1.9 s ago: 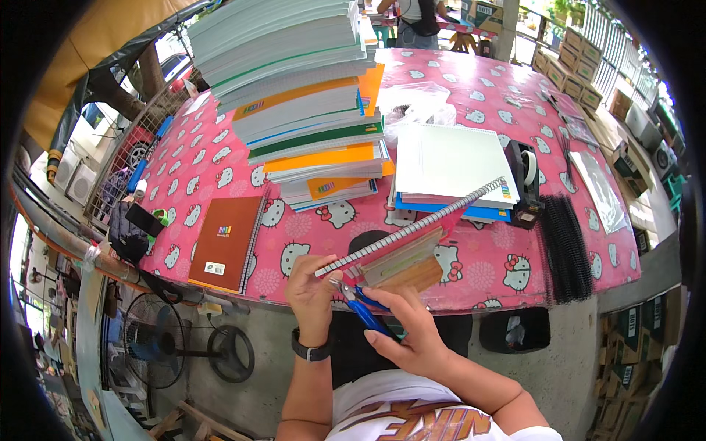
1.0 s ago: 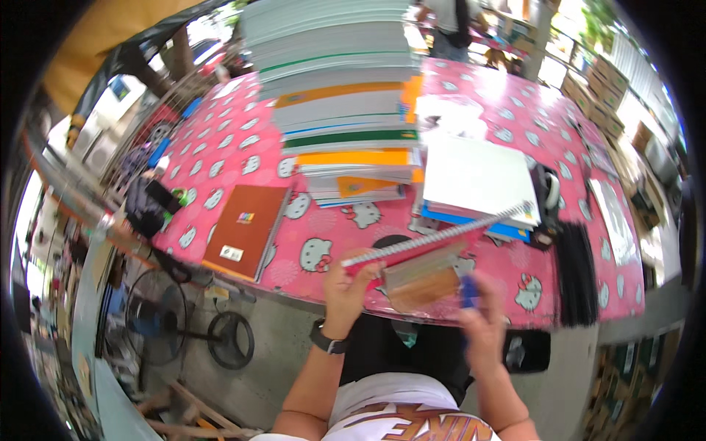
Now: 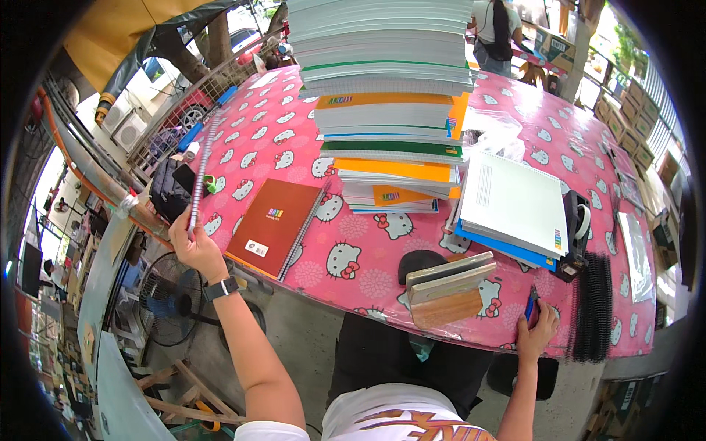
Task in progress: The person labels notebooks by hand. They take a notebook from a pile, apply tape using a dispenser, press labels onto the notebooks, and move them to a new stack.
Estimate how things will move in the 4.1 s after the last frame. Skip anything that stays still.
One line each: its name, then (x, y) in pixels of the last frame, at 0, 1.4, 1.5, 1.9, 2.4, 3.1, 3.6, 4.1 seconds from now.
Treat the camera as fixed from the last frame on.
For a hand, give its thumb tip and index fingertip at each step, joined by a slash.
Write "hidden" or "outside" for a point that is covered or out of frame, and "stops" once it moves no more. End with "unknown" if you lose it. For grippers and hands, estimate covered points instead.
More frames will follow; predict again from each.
pink spiral notebook: (203, 176) (270, 215) (268, 218) (271, 224) stops
left hand: (194, 215)/(187, 207) (293, 229)/(289, 211) (282, 238)/(285, 216) (299, 239)/(292, 217) (295, 239)/(292, 215) (406, 302)/(402, 266) (424, 294)/(429, 267) (385, 284)/(378, 254)
right hand: (525, 319)/(542, 301) (522, 319)/(538, 302) (523, 319)/(538, 304) (523, 319)/(538, 304) (522, 318)/(538, 302) (544, 283)/(552, 272) (551, 241)/(566, 238) (561, 269)/(584, 262)

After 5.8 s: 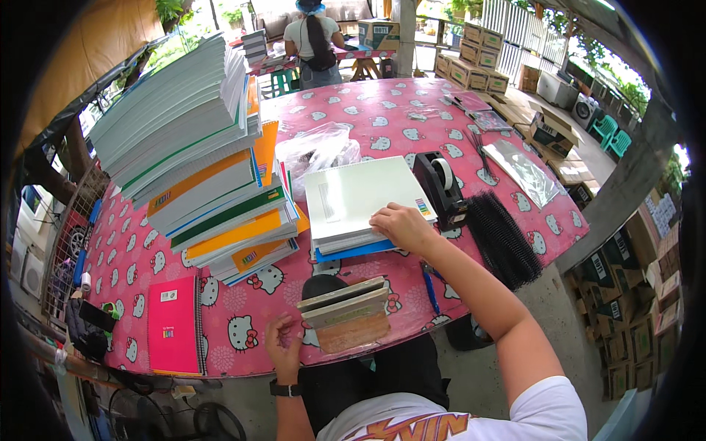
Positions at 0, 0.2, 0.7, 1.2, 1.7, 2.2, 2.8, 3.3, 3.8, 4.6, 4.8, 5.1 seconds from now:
white notebook: (366, 198) (365, 197) (365, 196) (366, 197) (358, 170) (351, 293) (346, 277) (345, 283) (357, 307) (346, 263) (345, 253) (340, 243)
left hand: (300, 333)/(290, 319) (300, 334)/(290, 320) (301, 334)/(291, 319) (301, 333)/(291, 318) (301, 335)/(288, 319) (287, 318)/(287, 305) (254, 303)/(240, 292) (255, 301)/(236, 284) (253, 323)/(239, 295) (252, 280)/(240, 261) (255, 273)/(244, 252) (251, 272)/(244, 250)
right hand: (375, 230)/(376, 226) (377, 227)/(375, 224) (372, 233)/(371, 223) (372, 233)/(372, 224) (394, 193)/(392, 168) (393, 344)/(383, 330) (414, 265)/(411, 249) (419, 268)/(416, 257) (431, 279)/(427, 268) (397, 288)/(392, 283) (398, 286)/(392, 283) (397, 283)/(391, 278)

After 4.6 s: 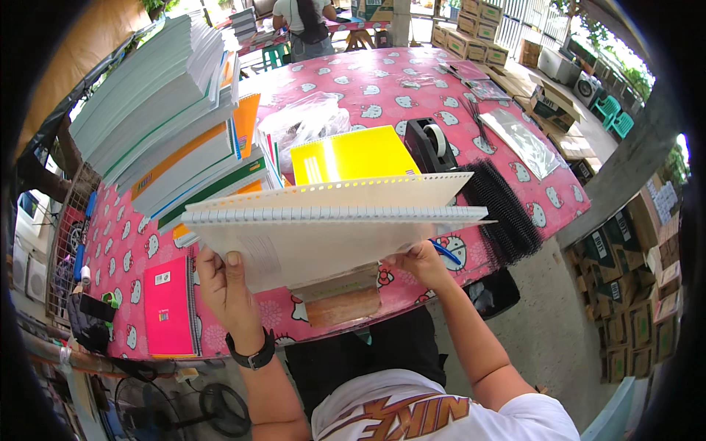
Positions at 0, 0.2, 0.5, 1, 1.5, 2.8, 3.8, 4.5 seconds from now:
wooden slotted stand: (340, 298) (340, 298) (340, 298) (340, 298) (340, 298) (340, 298) (319, 316) (299, 295)
white notebook: (333, 234) (332, 224) (325, 213) (323, 264) (318, 276) (322, 280) (284, 308) (302, 278)
black rubber pad: (312, 257) (312, 257) (312, 257) (312, 257) (312, 257) (312, 257) (355, 251) (443, 232)
black spiral binding coil: hidden hidden hidden hidden hidden (476, 189) hidden (426, 277)
left hand: (230, 255)/(220, 236) (233, 248)/(223, 227) (230, 247)/(224, 225) (260, 296)/(248, 282) (222, 270)/(227, 263) (230, 273)/(239, 278) (276, 316)/(232, 296) (377, 313)/(319, 260)
right hand: (388, 259)/(383, 255) (389, 257)/(383, 254) (388, 254)/(382, 248) (381, 277)/(388, 238) (386, 253)/(382, 236) (473, 196)/(476, 184) (374, 254)/(376, 236) (396, 292)/(394, 276)

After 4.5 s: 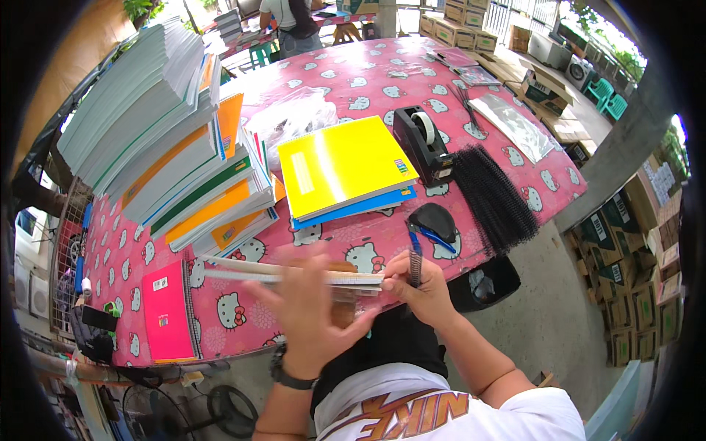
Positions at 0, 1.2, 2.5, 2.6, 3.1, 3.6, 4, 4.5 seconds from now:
white notebook: (289, 277) (277, 276) (279, 281) (279, 277) (270, 277) stops
black rubber pad: (432, 222) (432, 222) (432, 222) (428, 221) (423, 235) (418, 244) (418, 253) (402, 240)
black spiral binding coil: (415, 268) (402, 271) (394, 300) (405, 296) (400, 292) (397, 288) (404, 292) (433, 312)
left hand: (366, 308)/(302, 258) (359, 285)/(361, 278) (365, 292)/(363, 283) (368, 291)/(368, 283) (371, 292)/(366, 280) (369, 287)/(364, 281) (364, 287)/(362, 276) (364, 288)/(352, 280)
right hand: (385, 285)/(383, 268) (401, 280)/(392, 266) (402, 279)/(383, 248) (420, 238)/(412, 217) (433, 227)/(441, 216) (420, 271)/(416, 225) (428, 281)/(403, 240) (421, 250)/(394, 235)

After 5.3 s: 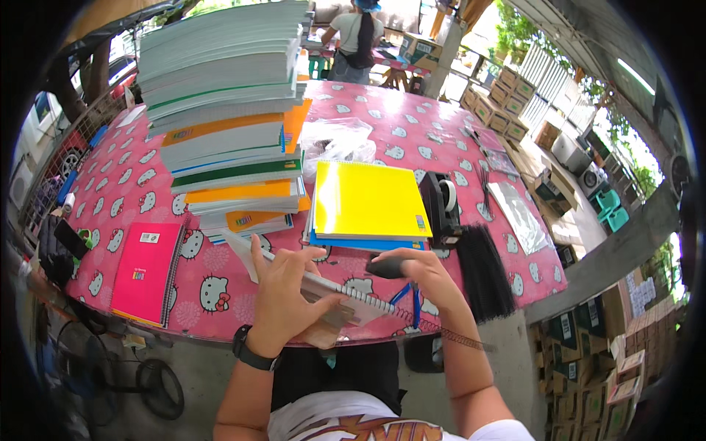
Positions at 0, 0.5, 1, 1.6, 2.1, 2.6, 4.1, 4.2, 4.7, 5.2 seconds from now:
blue-handled cutting pliers: (409, 299) (409, 299) (409, 299) hidden hidden hidden (409, 300) (415, 299) (314, 332) (299, 322)
white notebook: (320, 290) (293, 288) (300, 288) (307, 283) (304, 282) (307, 280) (325, 261) (325, 260) (336, 261) (342, 259)
black rubber pad: (387, 267) (363, 261) (345, 246) (310, 254) (288, 243) (276, 233) (392, 208) stops
black spiral binding coil: (417, 320) (390, 317) (377, 311) (370, 298) (347, 286) (335, 282) (330, 245) (331, 243) (339, 245) (341, 243)
left hand: (341, 294)/(324, 253) (328, 292)/(302, 229) (300, 267)/(251, 212) (260, 244)/(241, 213) (261, 244)/(239, 214) (254, 240)/(238, 214) (275, 279)/(268, 270) (274, 279)/(265, 269) (275, 290)/(266, 277) (274, 292)/(265, 278)
right hand: (388, 270)/(376, 264) (364, 261)/(345, 259) (344, 253)/(336, 246) (329, 245)/(314, 244) (308, 230)/(302, 234) (290, 226)/(287, 233) (409, 317)/(421, 292) (415, 312)/(424, 291) (319, 354)/(316, 316) (301, 345)/(302, 306)

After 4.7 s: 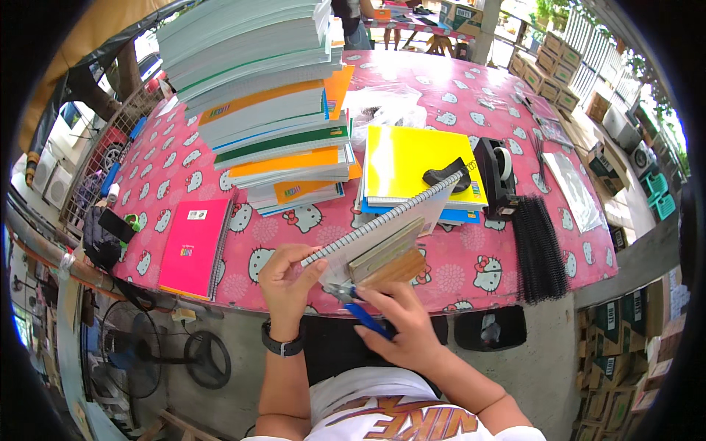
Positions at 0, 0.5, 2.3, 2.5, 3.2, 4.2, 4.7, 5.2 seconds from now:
blue-handled cutting pliers: (360, 308) (343, 297) (480, 263) (500, 279) stops
wooden slotted stand: (387, 260) (387, 260) (387, 260) (387, 260) (386, 257) (388, 278) stops
white notebook: (385, 232) (391, 230) (195, 244) (192, 247) (198, 244) stops
black rubber pad: (447, 176) (447, 176) (447, 176) (447, 176) (490, 262) (496, 255) stops
black spiral binding coil: (388, 214) (391, 212) (226, 227) (222, 232) (224, 248) stops
yellow notebook: (419, 163) (419, 163) (419, 163) (419, 163) (419, 163) (389, 237) (393, 211) (392, 213)
left hand: (323, 262)/(313, 249) (322, 264)/(313, 250) (222, 252)/(218, 235) (219, 253)/(214, 236) (352, 286)/(338, 245) (341, 248)/(342, 228) (321, 233)/(315, 205) (321, 230)/(313, 201)
right hand: (366, 329)/(365, 289) (347, 320)/(349, 280) (477, 270)/(489, 254) (465, 206)/(485, 179) (480, 273)/(499, 257) (429, 297)/(444, 263) (445, 248)/(448, 232) (447, 249)/(448, 235)

